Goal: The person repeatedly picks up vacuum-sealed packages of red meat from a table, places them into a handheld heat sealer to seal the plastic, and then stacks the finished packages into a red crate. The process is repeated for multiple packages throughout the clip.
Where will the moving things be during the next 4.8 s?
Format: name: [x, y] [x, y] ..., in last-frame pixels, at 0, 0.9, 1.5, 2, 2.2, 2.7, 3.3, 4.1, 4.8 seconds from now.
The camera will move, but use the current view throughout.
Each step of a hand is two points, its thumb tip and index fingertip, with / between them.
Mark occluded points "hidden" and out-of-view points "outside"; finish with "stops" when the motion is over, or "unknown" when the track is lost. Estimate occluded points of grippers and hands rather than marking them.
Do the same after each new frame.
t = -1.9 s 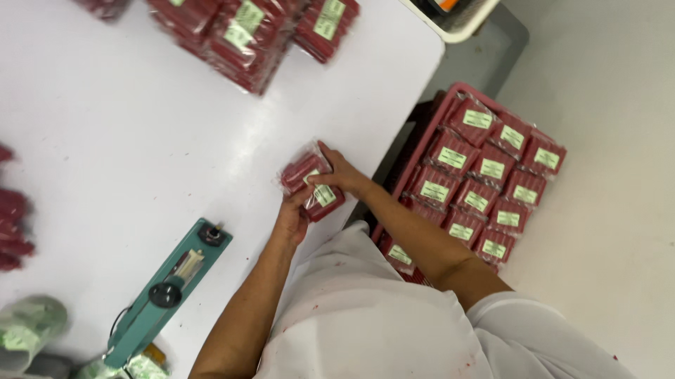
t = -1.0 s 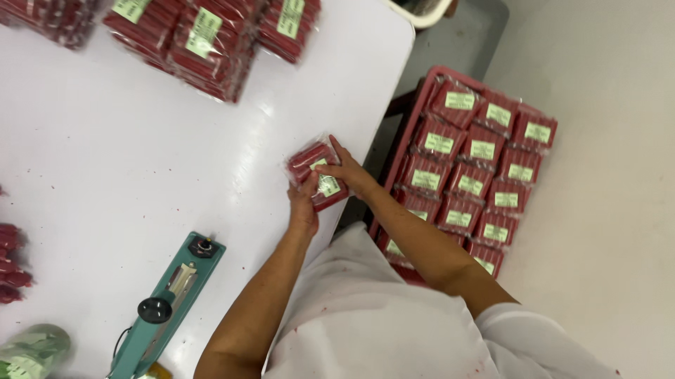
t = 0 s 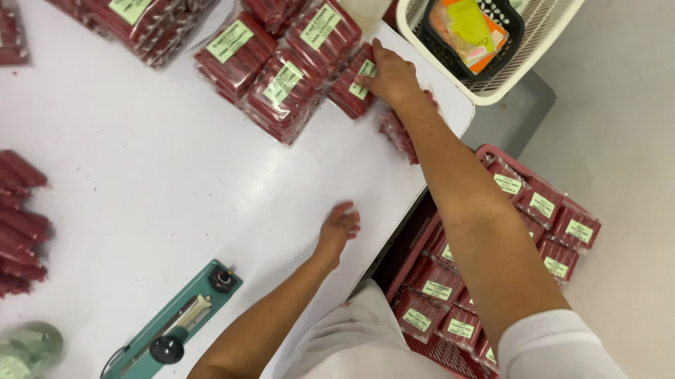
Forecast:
labeled red sausage pack: [358, 82] outside outside outside outside outside outside outside [311, 257]
teal heat sealer: [174, 326] [174, 326] [170, 337] [167, 340] [174, 329] [172, 329] [166, 336] [172, 331] [172, 331]
left hand: [354, 215]/[354, 205] [231, 372]/[246, 340] outside/[213, 365] [181, 378]/[174, 369] [179, 378]/[173, 369] outside/[172, 369] outside/[165, 376] outside/[222, 352] [305, 251]/[295, 241]
right hand: [355, 79]/[377, 39] outside/[264, 352] [157, 378]/[126, 370] [141, 362]/[139, 352] [163, 326]/[155, 321] [176, 311]/[161, 312] [178, 308]/[163, 312] [238, 366]/[218, 339] [346, 166]/[341, 146]

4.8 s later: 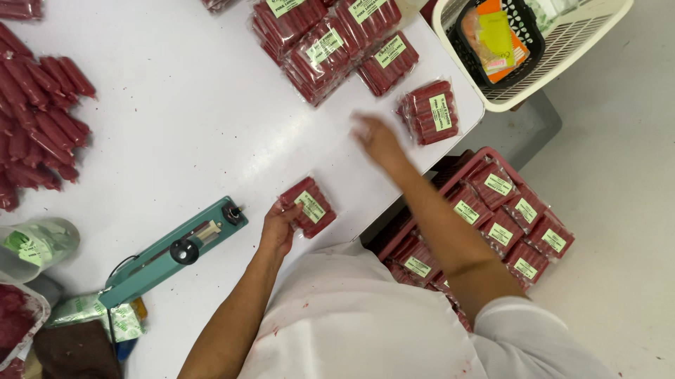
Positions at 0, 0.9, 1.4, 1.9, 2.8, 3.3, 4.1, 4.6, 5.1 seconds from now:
labeled red sausage pack: [308, 206] [289, 236] [236, 298] [246, 283] [388, 148] stops
labeled red sausage pack: [388, 62] [398, 64] [312, 204] [293, 223] [321, 222] [306, 243] [224, 308] [221, 281] [186, 275]
teal heat sealer: [174, 253] [174, 253] [174, 253] [174, 253] [174, 253] [174, 253] [174, 253] [161, 260] [170, 253]
left hand: [301, 204]/[294, 194] [283, 237]/[277, 229] [226, 310]/[216, 300] [236, 290]/[226, 282] [356, 160]/[342, 145] [272, 251]/[268, 248] [201, 295]/[230, 276] [213, 281]/[215, 262] [179, 290]/[183, 272]
right hand: [352, 133]/[352, 114] [405, 67]/[417, 52] [319, 205]/[326, 174] [303, 222]/[310, 213] [384, 194]/[382, 192] [303, 248]/[294, 218] [214, 293]/[217, 282] [154, 276]/[144, 259] [163, 244]/[156, 246]

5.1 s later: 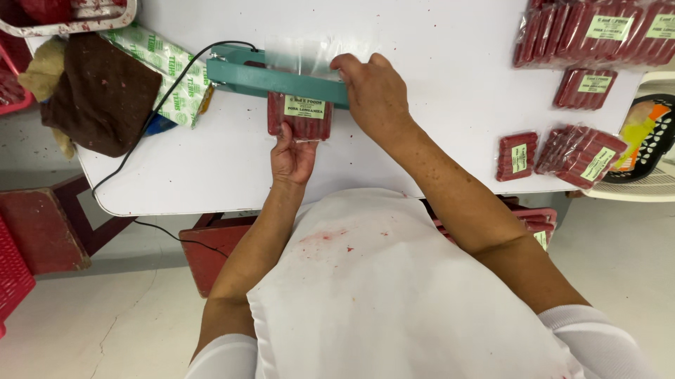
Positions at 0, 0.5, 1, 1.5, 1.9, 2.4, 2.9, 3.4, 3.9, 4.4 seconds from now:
labeled red sausage pack: [299, 115] [297, 112] [296, 112] [295, 115] [332, 149] [415, 147] [426, 127] stops
labeled red sausage pack: [585, 88] [585, 88] [585, 88] [585, 88] [585, 88] [585, 88] [578, 86] [628, 101] [428, 161] [341, 179]
left hand: [285, 123]/[289, 108] [287, 119]/[284, 105] [287, 118]/[286, 104] [285, 118]/[281, 104] [327, 153]/[327, 135] [414, 145]/[411, 126] [386, 164]/[385, 152] [415, 173]/[417, 163] [433, 139]/[457, 154] [338, 170]/[339, 156]
right hand: [348, 73]/[336, 68] [355, 66]/[342, 61] [356, 66]/[340, 59] [350, 71]/[339, 61] [379, 115]/[382, 83] [443, 142]/[449, 125] [585, 86]/[609, 82] [629, 105]/[652, 104] [461, 215]/[473, 170] [392, 142]/[399, 112]

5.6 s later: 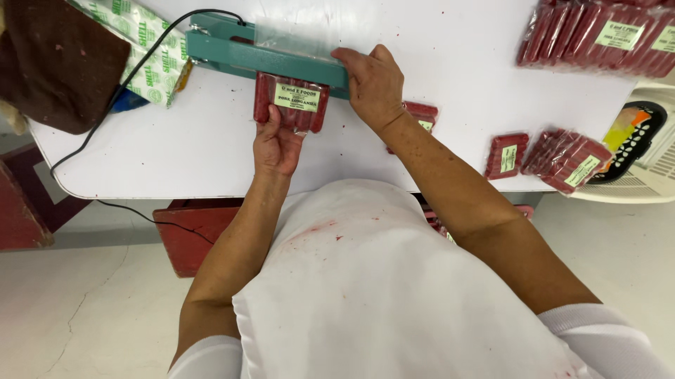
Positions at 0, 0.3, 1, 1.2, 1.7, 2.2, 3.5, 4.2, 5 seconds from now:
labeled red sausage pack: [291, 102] [291, 102] [289, 107] [313, 132] [418, 152] [425, 134] stops
labeled red sausage pack: hidden hidden hidden hidden hidden [586, 42] [353, 179] [331, 156] [289, 106]
teal heat sealer: [270, 56] [270, 56] [267, 59] [279, 70] [288, 66] [288, 66] [288, 66] [283, 72] [278, 65]
left hand: [274, 107]/[271, 91] [274, 107]/[272, 91] [282, 115]/[278, 95] [303, 141]/[300, 113] [426, 157]/[415, 128] [413, 142]/[392, 146] [360, 169]/[371, 154] [332, 149]/[334, 135] [267, 105]/[277, 92]
right hand: [359, 75]/[337, 55] [360, 75]/[336, 56] [344, 70]/[334, 56] [368, 106]/[358, 64] [427, 151]/[443, 128] [577, 77]/[658, 15] [399, 179]/[399, 138] [346, 125]/[353, 98] [353, 71]/[340, 65]

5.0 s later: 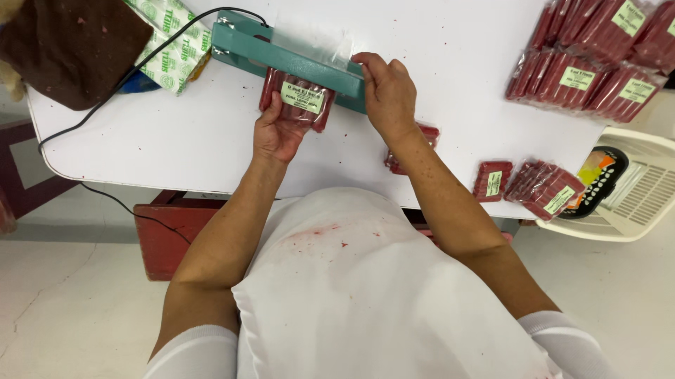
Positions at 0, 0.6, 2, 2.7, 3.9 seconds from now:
labeled red sausage pack: [298, 98] [296, 96] [375, 164] [427, 159] [425, 149]
left hand: [279, 92]/[289, 82] [285, 90]/[286, 79] [374, 165]/[378, 146] [426, 150]/[398, 156] [378, 151]/[377, 146]
right hand: [367, 67]/[355, 61] [371, 73]/[353, 61] [392, 166]/[402, 140] [505, 136]/[524, 129] [584, 81]/[580, 96]

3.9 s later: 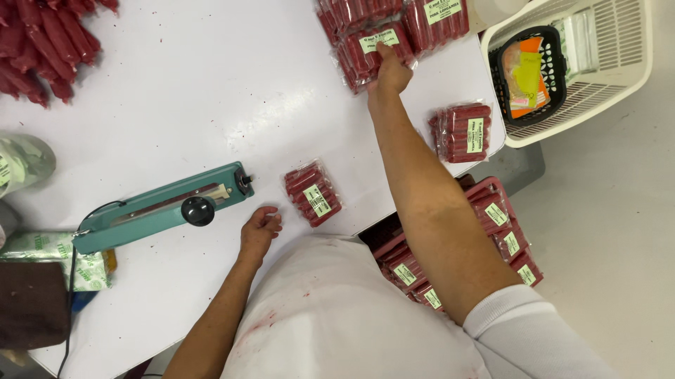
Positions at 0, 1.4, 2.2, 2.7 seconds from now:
labeled red sausage pack: [374, 53] [221, 269] [165, 252] [173, 243]
left hand: [278, 218]/[278, 212] [219, 258]/[213, 247] [150, 259]/[158, 233] [160, 254]/[164, 239]
right hand: [376, 47]/[392, 54] [171, 232]/[153, 224] [141, 231]/[133, 231] [179, 199]/[171, 202]

